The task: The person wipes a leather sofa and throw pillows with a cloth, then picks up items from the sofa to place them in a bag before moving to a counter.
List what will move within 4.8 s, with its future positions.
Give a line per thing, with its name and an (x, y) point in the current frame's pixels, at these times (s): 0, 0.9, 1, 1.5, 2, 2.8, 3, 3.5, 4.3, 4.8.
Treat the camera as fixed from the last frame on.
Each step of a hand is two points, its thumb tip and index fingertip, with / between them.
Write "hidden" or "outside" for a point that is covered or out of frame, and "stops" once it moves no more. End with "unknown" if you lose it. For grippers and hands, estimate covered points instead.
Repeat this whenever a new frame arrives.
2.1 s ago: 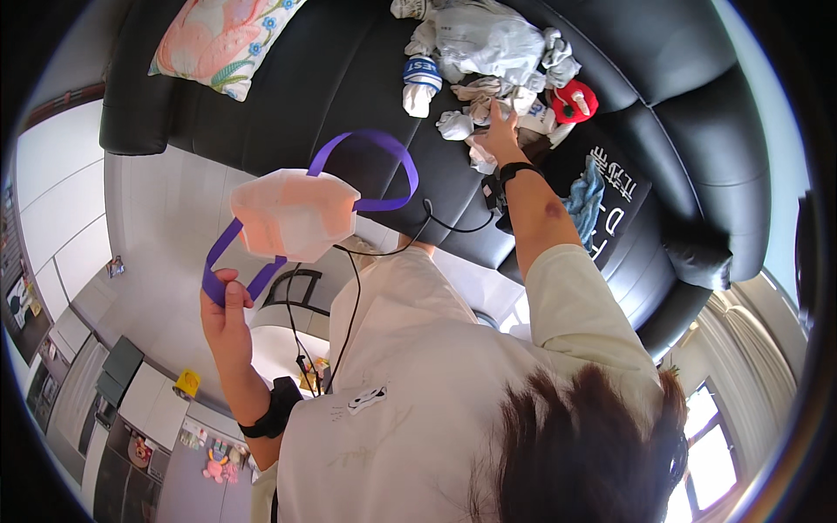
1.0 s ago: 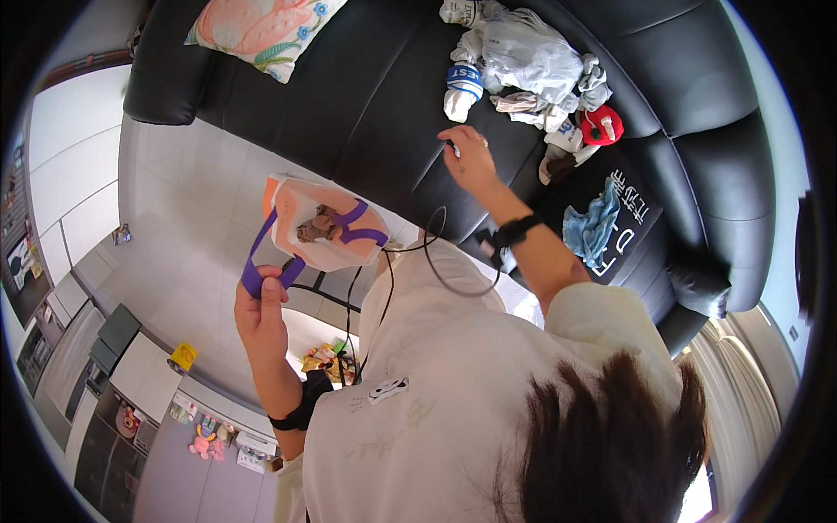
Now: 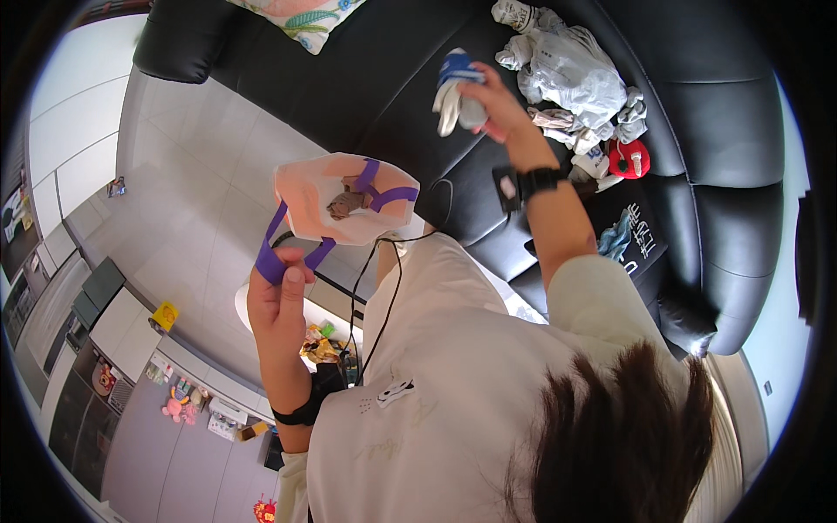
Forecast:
orange and white tote bag with purple handles: (344, 200) (356, 195) (360, 195) (363, 211) (355, 216) (387, 221) (397, 213) (426, 204) (443, 199) (416, 199)
crumpled light grey cloth: (575, 76) (558, 71) (554, 71) (504, 142) (498, 126) (384, 217) (398, 211) (427, 200) (442, 203) hidden
white and tan socks: (590, 165) (590, 165) (590, 165) (590, 165) (590, 165) (590, 165) (591, 167) (576, 172) (551, 165) (385, 190)
left hand: (296, 266)/(298, 252) (304, 265)/(308, 250) (309, 267)/(312, 251) (330, 279)/(331, 260) (319, 293)/(320, 272) (270, 307)/(263, 276) (277, 294)/(274, 262) (321, 261)/(323, 229) (362, 239)/(361, 208) (341, 250)/(344, 215)
right hand: (462, 91)/(469, 70) (569, 92)/(603, 70) (553, 106)/(578, 90) (519, 169)/(525, 148) (494, 160)/(506, 132) (482, 173)/(482, 167) (566, 164)/(581, 152) (569, 175)/(591, 163) (542, 170)/(553, 154) (413, 224)/(400, 198)

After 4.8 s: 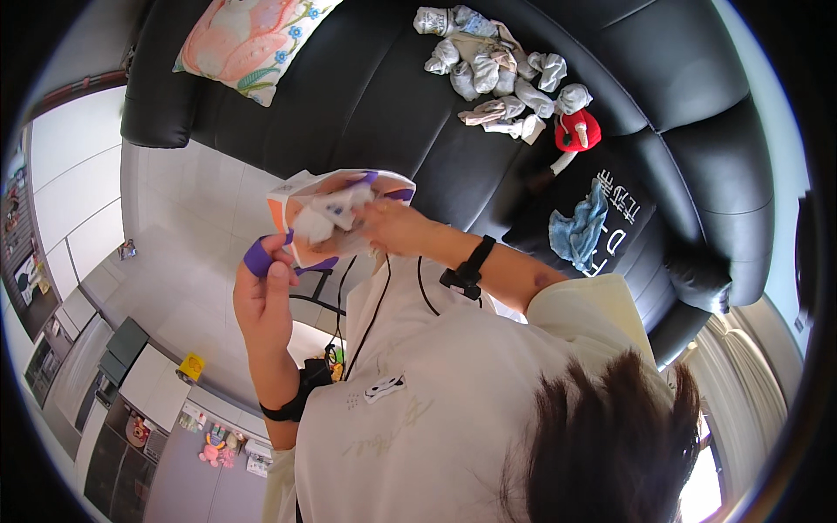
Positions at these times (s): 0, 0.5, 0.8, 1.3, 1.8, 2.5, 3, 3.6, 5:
orange and white tote bag with purple handles: (333, 213) (313, 221) (316, 219) (322, 203) (326, 210) (301, 297) (308, 297) (304, 256) (326, 188)
white and tan socks: (330, 213) (277, 204) (283, 197) hidden hidden hidden hidden hidden hidden
pale pink and white socks: (498, 116) (490, 117) (483, 131) (307, 228) hidden hidden hidden hidden hidden
bunch of light grey socks: (553, 98) (553, 98) (553, 98) (553, 98) (553, 98) (553, 98) (553, 98) (553, 98) (428, 172)
left hand: (279, 264)/(280, 238) (257, 281)/(256, 261) (265, 276)/(265, 256) (264, 273)/(263, 251) (234, 318)/(246, 309) (172, 321)/(171, 291) (205, 336)/(203, 312) (197, 323)/(202, 300) (232, 279)/(226, 234)
right hand: (374, 238)/(355, 218) (508, 129)/(497, 97) (489, 142)/(488, 116) (336, 247)/(320, 223) (401, 179)/(396, 167) (419, 211)/(438, 216) (452, 237)/(464, 225) (475, 188)/(464, 158) (424, 206)/(422, 170)

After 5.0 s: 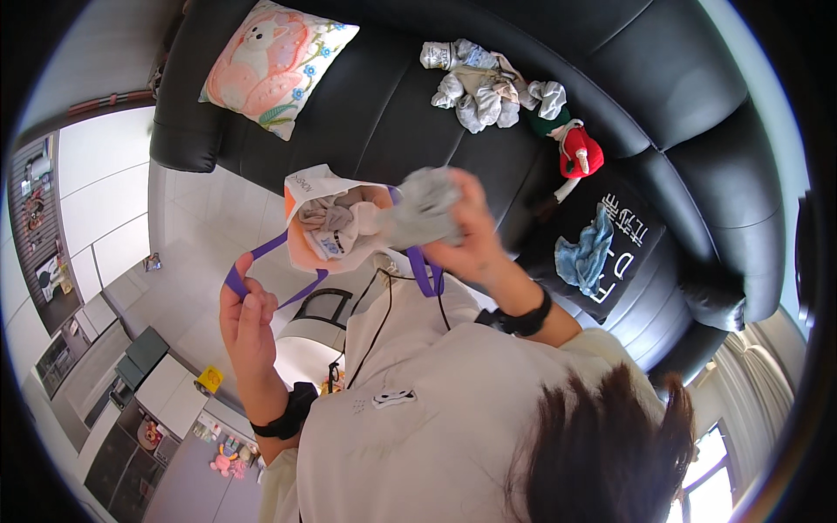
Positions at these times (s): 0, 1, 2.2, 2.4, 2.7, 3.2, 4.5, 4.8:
orange and white tote bag with purple handles: (336, 221) (348, 209) (334, 222) (337, 222) (330, 227) (318, 236) (348, 218) (349, 218)
bunch of light grey socks: (421, 209) (340, 207) hidden hidden hidden hidden hidden hidden
bunch of grey-white rolled socks: (547, 97) (521, 105) hidden hidden hidden hidden hidden hidden
long cream sock: (489, 89) (489, 89) (489, 89) (489, 92) (522, 129) (405, 164) (363, 210) (364, 207)
small white rolled sock: hidden hidden hidden (495, 132) (481, 174) (460, 171) (498, 170) (480, 141)
left hand: (252, 295)/(249, 256) (238, 288)/(232, 257) (225, 305)/(216, 277) (232, 306)/(224, 277) unknown
right hand: (425, 238)/(422, 205) (518, 108)/(524, 92) (476, 121)/(484, 92) (490, 118)/(506, 92) (486, 163)/(498, 154) (391, 249)/(381, 220) (509, 170)/(511, 155) (490, 143)/(488, 126)

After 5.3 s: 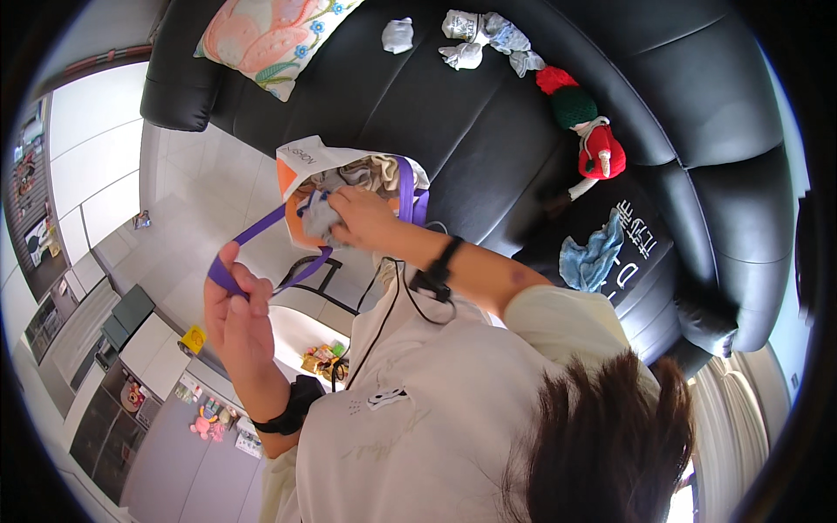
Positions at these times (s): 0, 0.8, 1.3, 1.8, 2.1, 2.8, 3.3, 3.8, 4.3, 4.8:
orange and white tote bag with purple handles: (343, 190) (334, 195) (325, 194) (297, 194) (289, 169) (283, 179) (286, 168) (286, 161) (274, 172) (246, 206)
long cream sock: (368, 174) (365, 180) (355, 180) (311, 186) (312, 124) (287, 151) (295, 140) (294, 132) (279, 146) hidden
white sock with blue trim: (320, 216) (329, 217) (317, 216) (293, 215) hidden hidden hidden hidden hidden hidden
grey-white balled sock: (462, 55) (449, 60) (486, 48) (383, 180) (322, 204) (272, 196) (274, 173) (273, 164) (258, 181) hidden
pale blue patterned sock: (505, 34) (505, 34) (489, 29) (384, 170) hidden hidden hidden hidden hidden hidden
white sock with black lettering: (463, 26) (463, 26) (463, 26) (463, 26) (463, 26) (463, 26) (463, 26) (466, 31) (463, 129) (267, 204)
small crumpled grey sock: (526, 63) (526, 63) (526, 63) (526, 63) (526, 63) (507, 55) (486, 73) (470, 42) (466, 147) (289, 213)
left hand: (240, 300)/(235, 247) (228, 297)/(219, 256) (224, 299)/(215, 260) (225, 305)/(213, 257) (240, 328)/(245, 260) (192, 289)/(194, 243) (194, 266)/(201, 226) (193, 263)/(205, 214) (198, 266)/(210, 220) (219, 299)/(234, 236)
right hand: (338, 235)/(332, 208) (468, 71)/(458, 52) (489, 60)/(495, 44) (411, 160)/(385, 152) (318, 174)/(315, 162) (515, 67)/(508, 48) (492, 82)/(490, 71) (469, 50)/(474, 25) (471, 150)/(469, 136) (304, 216)/(308, 197)

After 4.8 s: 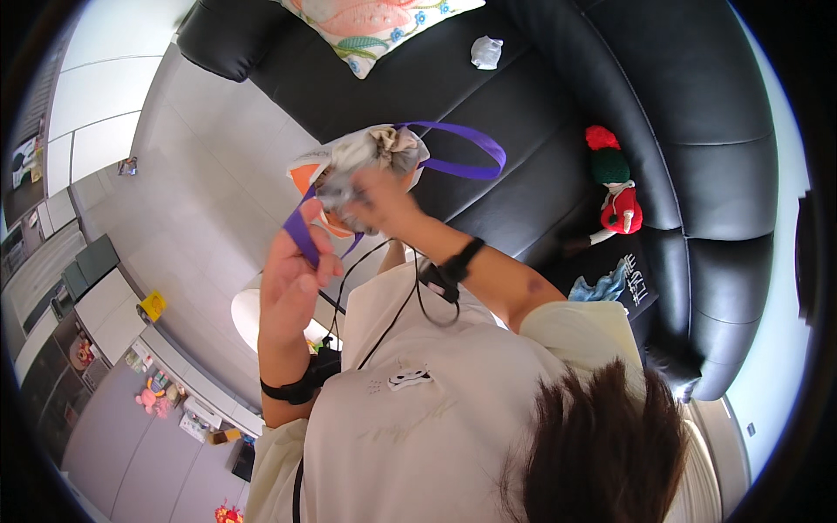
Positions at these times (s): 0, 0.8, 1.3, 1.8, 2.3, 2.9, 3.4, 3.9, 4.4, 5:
orange and white tote bag with purple handles: (356, 177) (296, 194) (262, 204) (225, 342) (342, 294) (435, 292) (449, 295) (537, 344) (525, 267) (504, 428)
white sock with black lettering: (345, 180) (280, 195) (212, 216) (173, 412) (236, 493) hidden hidden hidden hidden hidden
light grey folded sock: (487, 52) (486, 51) (358, 165) (255, 455) hidden hidden hidden hidden hidden hidden
left hand: (303, 283)/(310, 207) (221, 358)/(243, 269) (199, 336)/(241, 230) (126, 416)/(147, 259) (97, 351)/(117, 218) (424, 269)/(458, 244) (487, 206)/(514, 237) (516, 364)/(553, 333) (485, 495)/(542, 413) (472, 478)/(549, 350)
right hand: (358, 204)/(367, 185) (470, 76)/(470, 62) (408, 178)/(401, 175) (482, 208)/(467, 190) (554, 262)/(541, 255) (490, 300)/(489, 247) (477, 331)/(493, 295) (446, 212)/(457, 170) (450, 227)/(459, 180) (457, 339)/(459, 303)

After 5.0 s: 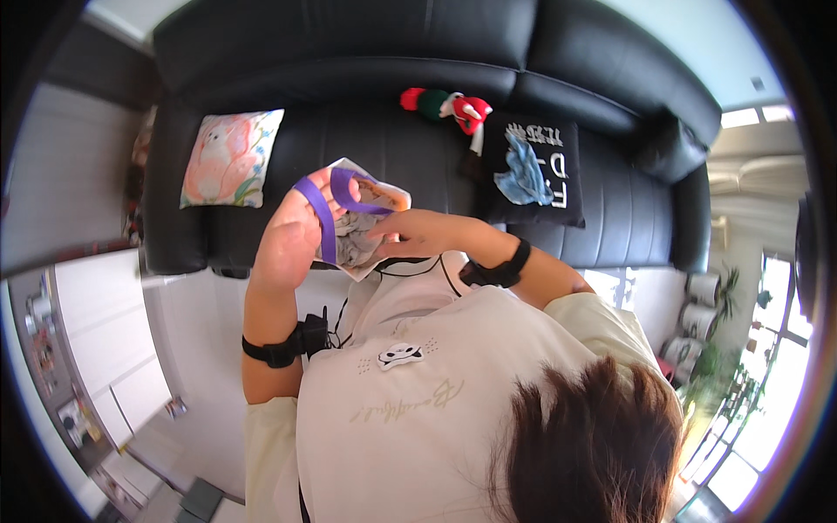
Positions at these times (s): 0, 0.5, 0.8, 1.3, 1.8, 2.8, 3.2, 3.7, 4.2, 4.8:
orange and white tote bag with purple handles: (358, 220) (502, 271) (630, 328) (687, 361) (697, 334) (714, 365) (705, 384) (688, 427) (685, 433) (706, 417)
left hand: (298, 219)/(340, 171) (492, 281)/(528, 247) (652, 312)/(640, 294) (713, 337)/(703, 334) (720, 337)/(709, 339) (723, 376)/(721, 374) (715, 400)/(711, 396) (700, 431)/(699, 428) (707, 430)/(709, 429) (705, 406)/(707, 400)
right hand: (386, 257)/(374, 241) (526, 312)/(531, 293) (585, 360)/(590, 348) (639, 366)/(650, 358) (678, 339)/(684, 333) (698, 364)/(704, 370) (689, 390)/(687, 391) (675, 428)/(674, 430) (681, 444)/(681, 443) (704, 426)/(704, 424)

